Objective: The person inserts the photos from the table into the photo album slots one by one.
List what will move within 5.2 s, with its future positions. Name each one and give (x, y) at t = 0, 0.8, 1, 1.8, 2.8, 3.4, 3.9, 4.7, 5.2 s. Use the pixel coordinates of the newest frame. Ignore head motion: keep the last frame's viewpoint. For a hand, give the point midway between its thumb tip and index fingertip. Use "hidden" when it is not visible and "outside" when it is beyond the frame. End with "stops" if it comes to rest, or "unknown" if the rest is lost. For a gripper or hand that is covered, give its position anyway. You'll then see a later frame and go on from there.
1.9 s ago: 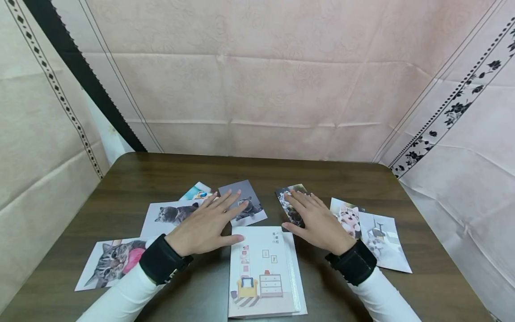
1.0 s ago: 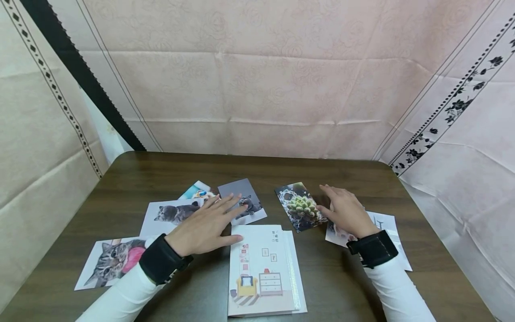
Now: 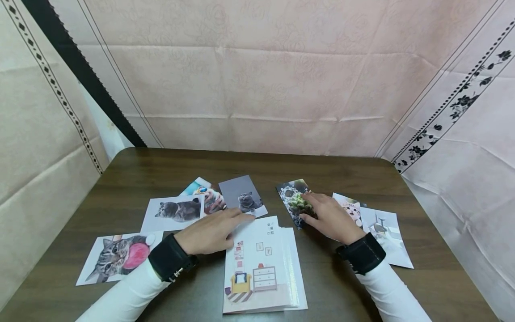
photo album with illustrated cover: (262, 267) (262, 266) (262, 266) (254, 266) (239, 268) (242, 273) stops
left hand: (244, 230) (241, 224) (237, 225) (218, 211) (199, 217) (205, 237) (210, 239) (241, 236) (241, 238)
right hand: (299, 206) (269, 231) (268, 236) (269, 240) (270, 237) (275, 236) (274, 236) (275, 235) (279, 225)

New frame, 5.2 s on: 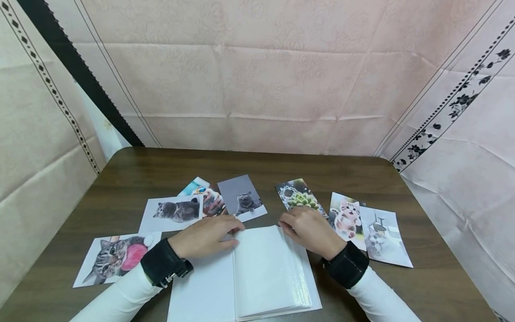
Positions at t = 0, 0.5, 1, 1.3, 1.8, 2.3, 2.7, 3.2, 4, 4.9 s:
pale photo of a white cat: (385, 236) (385, 236) (385, 236) (385, 236) (385, 236) (385, 237) (384, 238) (383, 238) (343, 226) (292, 226)
left hand: (240, 238) (240, 238) (240, 238) (240, 238) (240, 238) (240, 239) (240, 239) (240, 239) (240, 238) (255, 226)
right hand: (278, 225) (285, 216) (322, 204) (349, 206) (370, 212) (369, 219) (370, 217) (377, 210) (339, 196) (286, 196)

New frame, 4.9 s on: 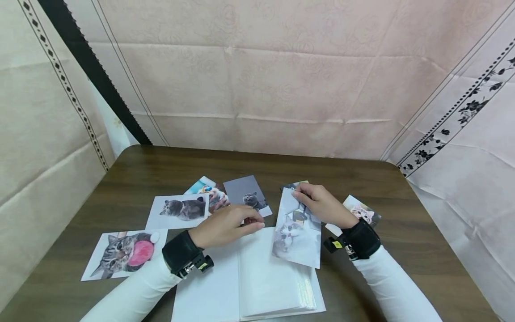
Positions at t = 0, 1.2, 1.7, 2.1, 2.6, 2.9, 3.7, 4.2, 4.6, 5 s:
pale photo of a white cat: (299, 227) (260, 222) (249, 200) (245, 188) (245, 188) (245, 188) (246, 187) (248, 187) (251, 191) (248, 193)
left hand: (260, 226) (242, 219) (230, 200) (227, 195) (225, 193) (225, 193) (230, 197) (233, 203) (235, 207) (233, 208)
right hand: (292, 197) (278, 204) (276, 215) (270, 230) (268, 230) (269, 230) (270, 225) stops

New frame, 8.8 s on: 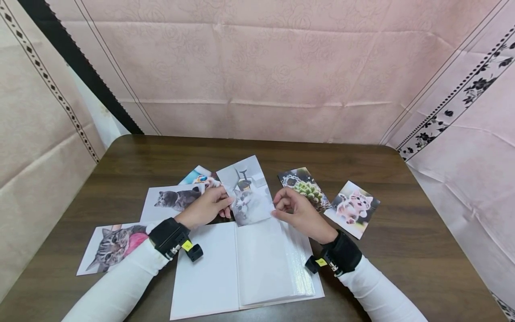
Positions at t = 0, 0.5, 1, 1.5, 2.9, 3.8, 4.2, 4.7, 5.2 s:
pale photo of a white cat: (245, 191) (248, 191) (248, 191) (250, 195) (256, 206) (256, 215) (256, 217) stops
left hand: (230, 203) (232, 202) (233, 204) (235, 205) (239, 186) (239, 194) (238, 195) (240, 194) (242, 197)

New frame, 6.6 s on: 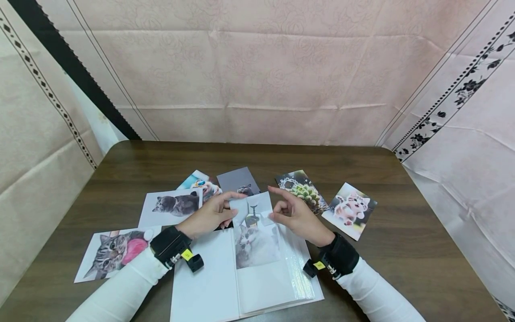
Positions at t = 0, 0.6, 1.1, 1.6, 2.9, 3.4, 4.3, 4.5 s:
pale photo of a white cat: (254, 229) (255, 231) (256, 237) (257, 245) (258, 252) (259, 253) (262, 261) (262, 260)
left hand: (241, 204) (241, 205) (241, 207) (241, 211) (243, 217) (244, 219) (245, 225) (245, 226)
right hand: (268, 202) (267, 204) (268, 207) (267, 210) stops

